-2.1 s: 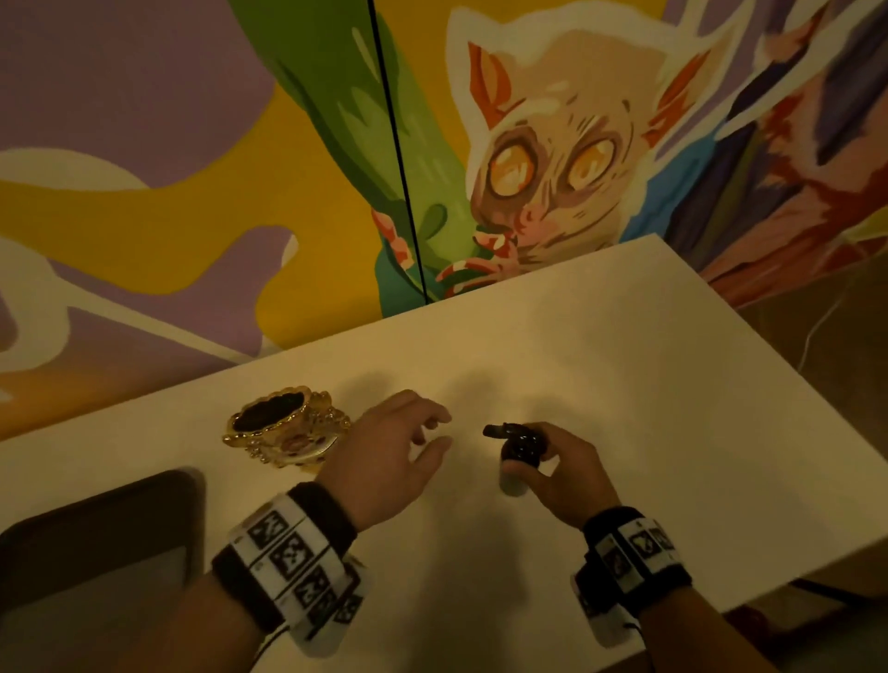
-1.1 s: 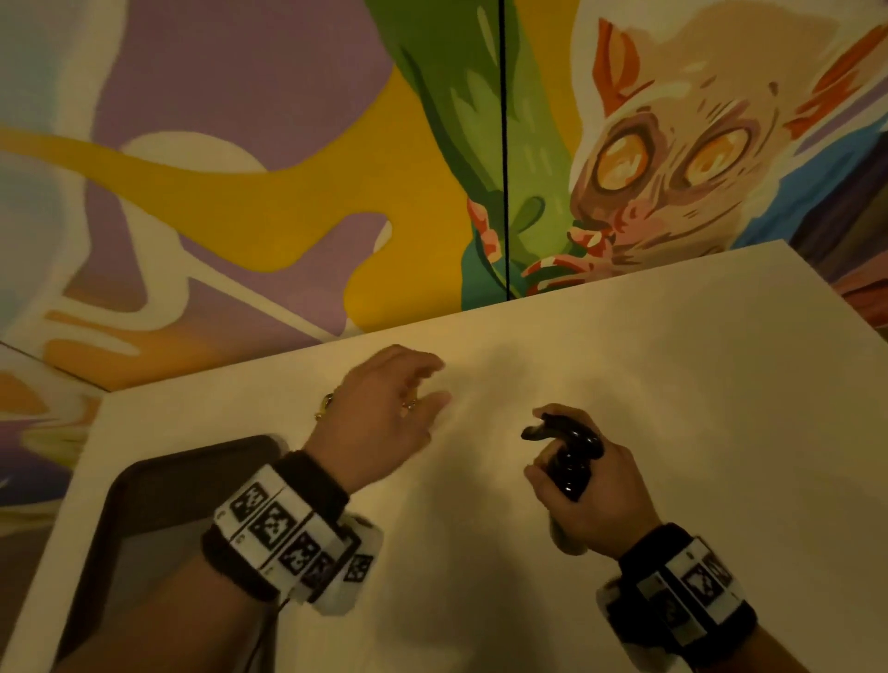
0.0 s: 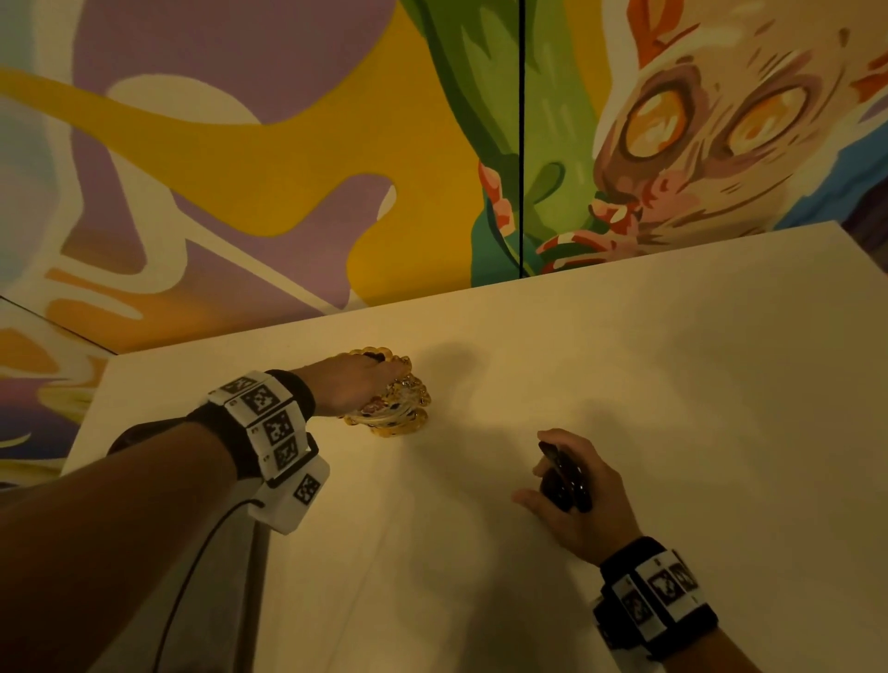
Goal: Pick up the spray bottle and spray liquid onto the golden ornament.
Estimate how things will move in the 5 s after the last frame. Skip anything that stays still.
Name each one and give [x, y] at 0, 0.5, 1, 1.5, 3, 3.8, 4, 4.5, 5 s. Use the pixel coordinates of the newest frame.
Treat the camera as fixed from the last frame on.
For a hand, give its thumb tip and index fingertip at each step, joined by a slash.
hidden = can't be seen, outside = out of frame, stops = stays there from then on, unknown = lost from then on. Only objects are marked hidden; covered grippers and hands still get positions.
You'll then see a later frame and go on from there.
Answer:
black spray bottle: [565, 483] [551, 474] [383, 537] [300, 574] [310, 609] [403, 547] [404, 529] [398, 520] [345, 540]
golden jeweled vase ornament: [390, 397] [353, 404] [336, 411] [305, 426] [270, 424] [275, 431] [279, 433] [280, 443] [282, 457]
left hand: [390, 370]/[396, 370] [342, 331]/[364, 366] [206, 409]/[305, 402] [176, 436]/[275, 430] [141, 441]/[235, 412] [139, 445]/[236, 420] [137, 447]/[237, 425] [138, 450]/[234, 428] [156, 447]/[242, 432]
right hand: [519, 499]/[538, 434] [515, 470]/[519, 424] [330, 523]/[334, 444] [240, 566]/[249, 482] [273, 601]/[255, 561] [369, 510]/[351, 476] [371, 490]/[355, 458] [360, 481]/[344, 437] [298, 490]/[291, 461]

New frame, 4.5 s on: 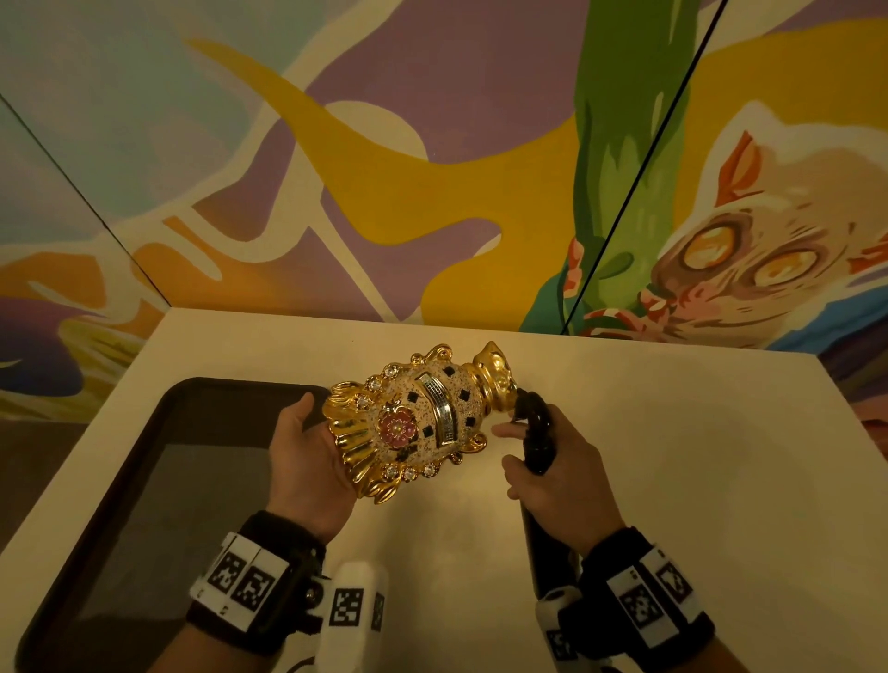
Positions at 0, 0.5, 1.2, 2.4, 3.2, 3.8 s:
black spray bottle: [542, 493] [500, 500] [576, 568] [616, 594] [651, 583] [556, 540]
golden jeweled vase ornament: [420, 418] [429, 428] [432, 445] [491, 479] [462, 476] [448, 445]
left hand: [313, 394]/[379, 396] [335, 394]/[395, 401] [458, 487]/[448, 447] [506, 441]/[461, 454] [465, 374]/[439, 414] [357, 406]/[405, 426]
right hand: [502, 460]/[501, 421] [456, 455]/[455, 430] [540, 518]/[536, 498] [585, 539]/[591, 508] [614, 535]/[620, 500] [514, 492]/[512, 457]

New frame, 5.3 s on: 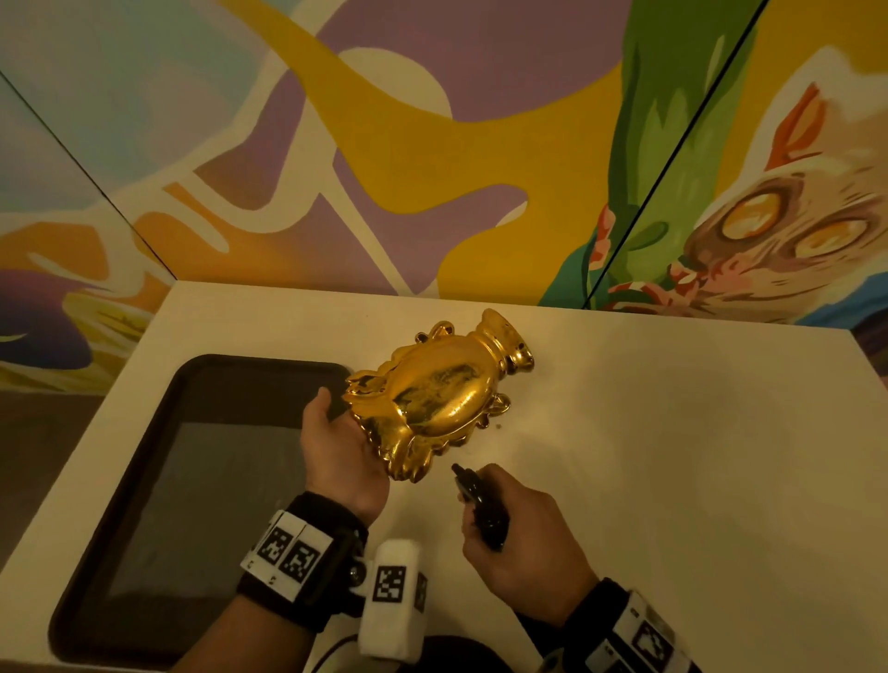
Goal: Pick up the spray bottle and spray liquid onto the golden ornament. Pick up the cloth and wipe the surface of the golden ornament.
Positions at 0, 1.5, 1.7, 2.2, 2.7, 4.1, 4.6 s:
black spray bottle: [498, 538] [595, 486] [644, 485] [649, 483] [673, 498] [669, 506] [669, 506]
golden jeweled vase ornament: [437, 394] [456, 420] [461, 439] [470, 412] [485, 419] [491, 414] [491, 414]
gray cloth: [215, 506] hidden hidden hidden hidden [238, 509] [256, 479]
left hand: [330, 385]/[393, 381] [431, 348]/[459, 379] [463, 351]/[475, 407] [517, 333]/[471, 366] [527, 345]/[491, 376] [267, 564]/[257, 505] [222, 499]/[214, 501]
right hand: [458, 521]/[457, 495] [560, 475]/[584, 426] [612, 474]/[645, 431] [626, 470]/[649, 433] [650, 492]/[667, 448] [538, 614]/[551, 614] [403, 548]/[403, 553]

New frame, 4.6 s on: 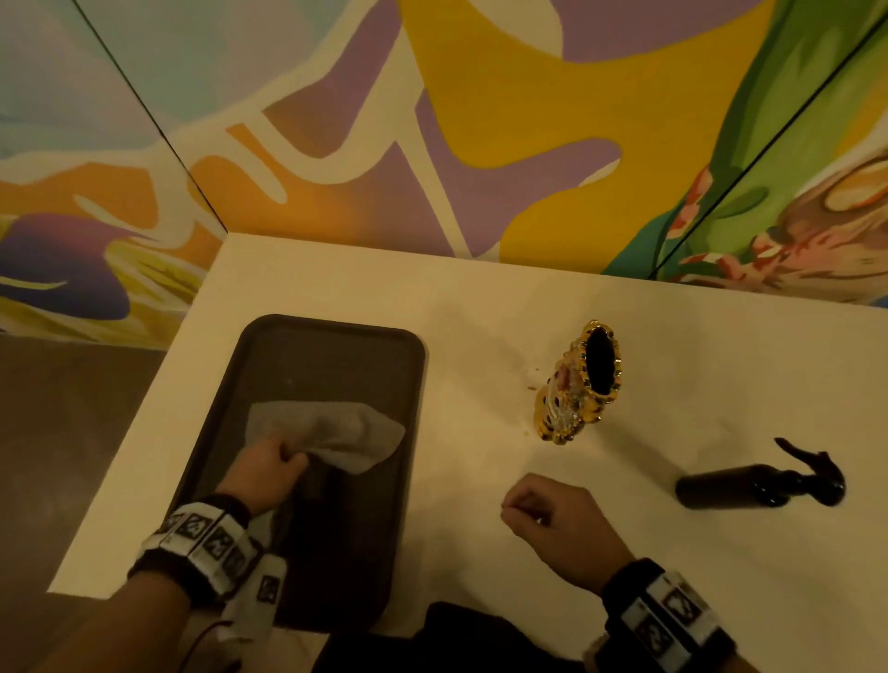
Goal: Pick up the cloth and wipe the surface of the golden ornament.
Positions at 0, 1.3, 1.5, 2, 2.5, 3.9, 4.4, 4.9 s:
golden jeweled vase ornament: [577, 384] [571, 402] [576, 395] [583, 414] [540, 435] [572, 381] [591, 425] [572, 466]
gray cloth: [322, 437] [414, 450] [402, 449] [407, 442] [528, 413] [623, 404] [408, 380] [523, 396]
left hand: [304, 456]/[297, 458] [378, 395]/[408, 398] [377, 399]/[410, 403] [379, 396]/[410, 404] [506, 392]/[515, 342] [628, 504]/[658, 463] [373, 317]/[372, 318] [539, 442]/[527, 415]
right hand: [503, 515]/[506, 519] [584, 355]/[599, 364] [587, 373]/[596, 368] [612, 396]/[604, 408] [668, 402]/[583, 405] [787, 378]/[650, 370] [714, 426]/[665, 420] [681, 452]/[638, 453]

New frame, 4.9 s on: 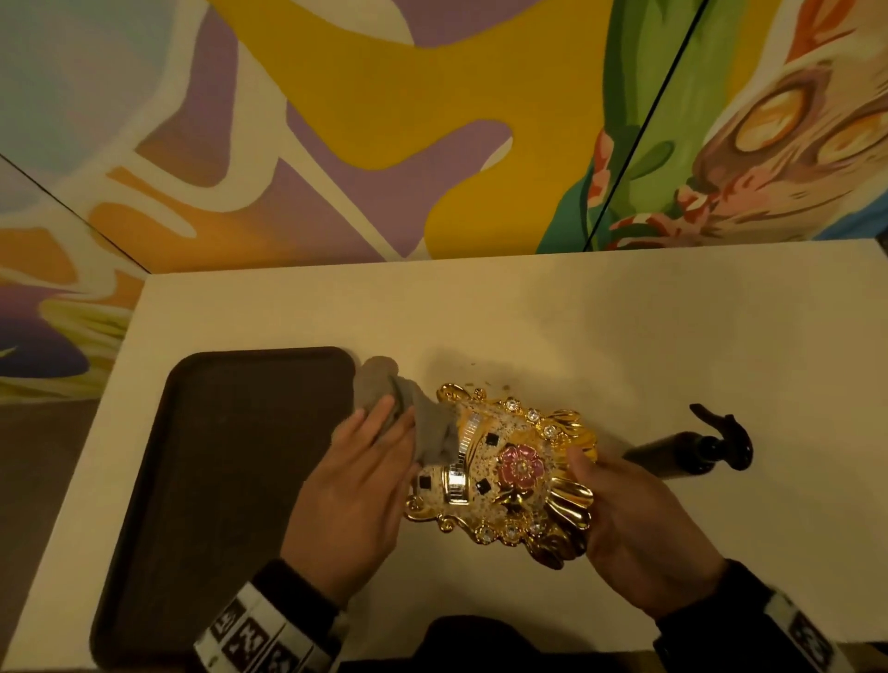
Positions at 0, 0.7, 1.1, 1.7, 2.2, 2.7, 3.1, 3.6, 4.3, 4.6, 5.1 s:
golden jeweled vase ornament: [488, 466] [487, 466] [494, 433] [498, 408] [487, 425] [487, 430] [477, 446] [465, 459] [465, 481] [475, 482] [470, 471]
gray cloth: [404, 412] [392, 444] [405, 403] [401, 358] [378, 404] [383, 408] [405, 401] [379, 444] [380, 458] [332, 449] [369, 415]
left hand: [416, 460]/[418, 428] [399, 420]/[417, 416] [398, 466]/[408, 428] [384, 404]/[387, 360] [390, 365]/[391, 377] [351, 420]/[365, 387] [404, 409]/[424, 416] [399, 403]/[415, 400] [400, 430]/[415, 424] [320, 382]/[334, 373] [356, 430]/[382, 420]
right hand: [569, 444]/[528, 451] [562, 426]/[527, 431] [575, 410]/[537, 408] [576, 384]/[533, 395] [569, 397]/[531, 400] [560, 401]/[528, 407] [532, 413]/[504, 425] [527, 425]/[499, 437] [528, 439]/[501, 450] [558, 444]/[522, 449] [564, 439]/[517, 435]

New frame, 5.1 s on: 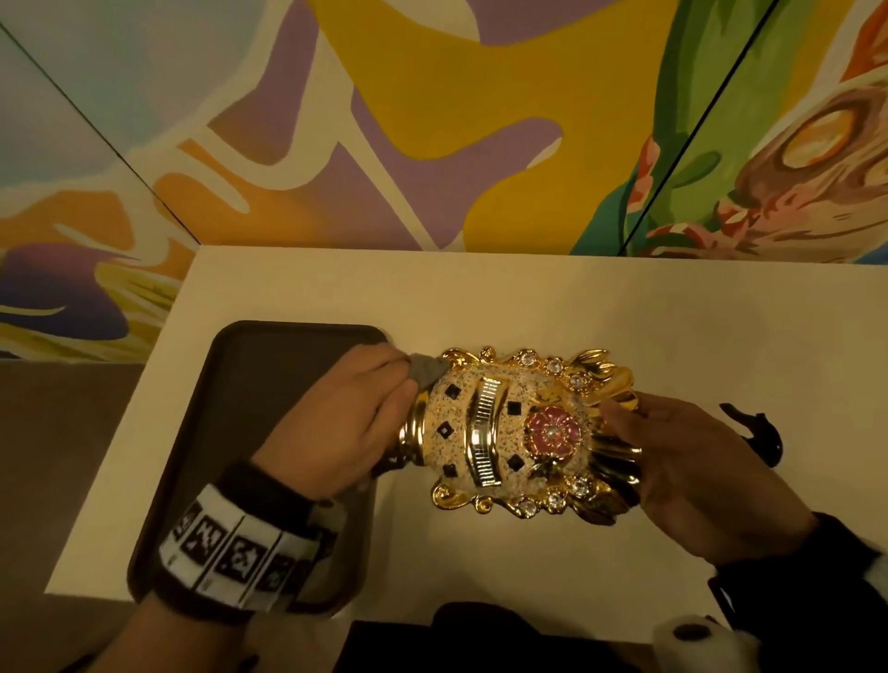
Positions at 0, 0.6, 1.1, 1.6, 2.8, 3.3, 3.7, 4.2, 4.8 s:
golden jeweled vase ornament: [513, 432] [519, 419] [509, 402] [505, 417] [509, 387] [502, 384] [497, 373] [482, 374] [486, 369]
gray cloth: [420, 375] [432, 380] [407, 355] [393, 397] [420, 359] [400, 383] [513, 448] [531, 428] [546, 380]
left hand: [410, 384]/[429, 383] [418, 392]/[437, 349] [386, 365]/[393, 319] [399, 337]/[412, 351] [455, 435]/[450, 418] [389, 391]/[396, 383] [535, 585]/[541, 531] [562, 537]/[563, 475] [594, 489]/[617, 392]
right hand: [608, 405]/[560, 404] [614, 387]/[563, 387] [598, 379]/[556, 374] [592, 389]/[549, 388] [571, 380]/[536, 374] [573, 375]/[547, 372] [611, 366]/[531, 364] [630, 350]/[508, 371] [656, 357]/[526, 345]

